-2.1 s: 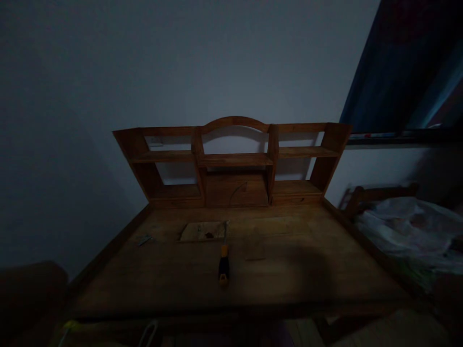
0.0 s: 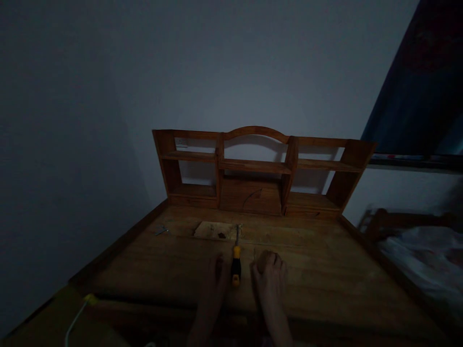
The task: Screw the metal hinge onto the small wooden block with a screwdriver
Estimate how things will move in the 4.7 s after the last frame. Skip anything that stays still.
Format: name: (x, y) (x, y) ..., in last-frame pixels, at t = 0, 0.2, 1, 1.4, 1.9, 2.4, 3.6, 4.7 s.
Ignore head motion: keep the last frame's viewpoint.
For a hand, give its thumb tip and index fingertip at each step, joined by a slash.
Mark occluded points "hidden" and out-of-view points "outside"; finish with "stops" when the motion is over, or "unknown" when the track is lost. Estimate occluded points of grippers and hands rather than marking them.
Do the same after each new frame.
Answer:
small metal hinge: (161, 230) (161, 230) (158, 227) (248, 213) (250, 219) (250, 218) (249, 218) (251, 222)
left hand: (222, 261)/(220, 254) (179, 240)/(180, 239) (165, 225)/(158, 230) (242, 212)/(246, 212) (248, 218)/(246, 215) (250, 219)/(248, 216) stops
right hand: (258, 260)/(266, 256) (259, 256)/(271, 246) (272, 260)/(272, 252) (251, 218)/(249, 213) (255, 226)/(249, 218) (255, 228)/(250, 216) (255, 225)/(249, 215) (255, 220)/(253, 223)

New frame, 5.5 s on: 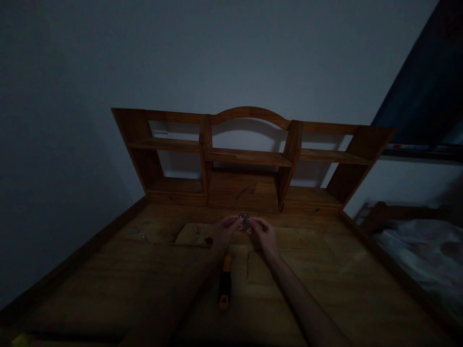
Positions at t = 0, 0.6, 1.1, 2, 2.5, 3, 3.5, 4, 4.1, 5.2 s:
small metal hinge: (245, 223) (243, 220) (243, 219) (245, 220) (253, 228) (260, 249) stops
right hand: (250, 222)/(248, 220) (246, 225)/(247, 221) (250, 226)/(245, 219) (249, 223)/(250, 221) (255, 225)/(254, 227) (260, 242)/(260, 245) (262, 243)/(261, 240) (266, 249)/(262, 246) stops

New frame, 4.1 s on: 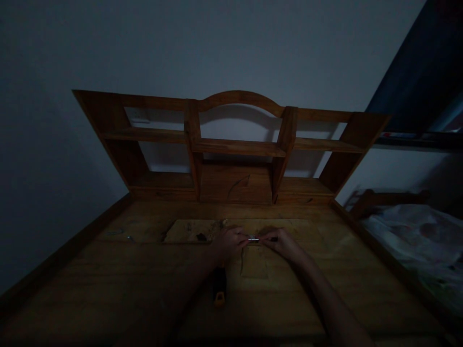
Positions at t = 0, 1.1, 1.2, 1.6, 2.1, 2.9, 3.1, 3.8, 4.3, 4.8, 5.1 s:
yellow and black screwdriver: (220, 275) (220, 275) (220, 275) (220, 275) (220, 275) (220, 275) (220, 275) (220, 275) (218, 266) (289, 208) (294, 163)
small silver screw: (130, 238) (130, 238) (135, 236) (149, 229) (166, 221) (247, 234) (248, 233) hidden hidden hidden hidden
left hand: (247, 241)/(247, 241) (219, 208)/(219, 203) (181, 203)/(182, 202) unknown
right hand: (260, 242)/(256, 240) (260, 242)/(256, 239) (260, 242)/(256, 240) (260, 241)/(256, 240) (260, 242)/(255, 240) (261, 241)/(256, 239) (261, 241)/(256, 239) (273, 220)/(269, 215) (221, 274)/(213, 272) (285, 206)/(289, 201) (290, 154)/(296, 166)

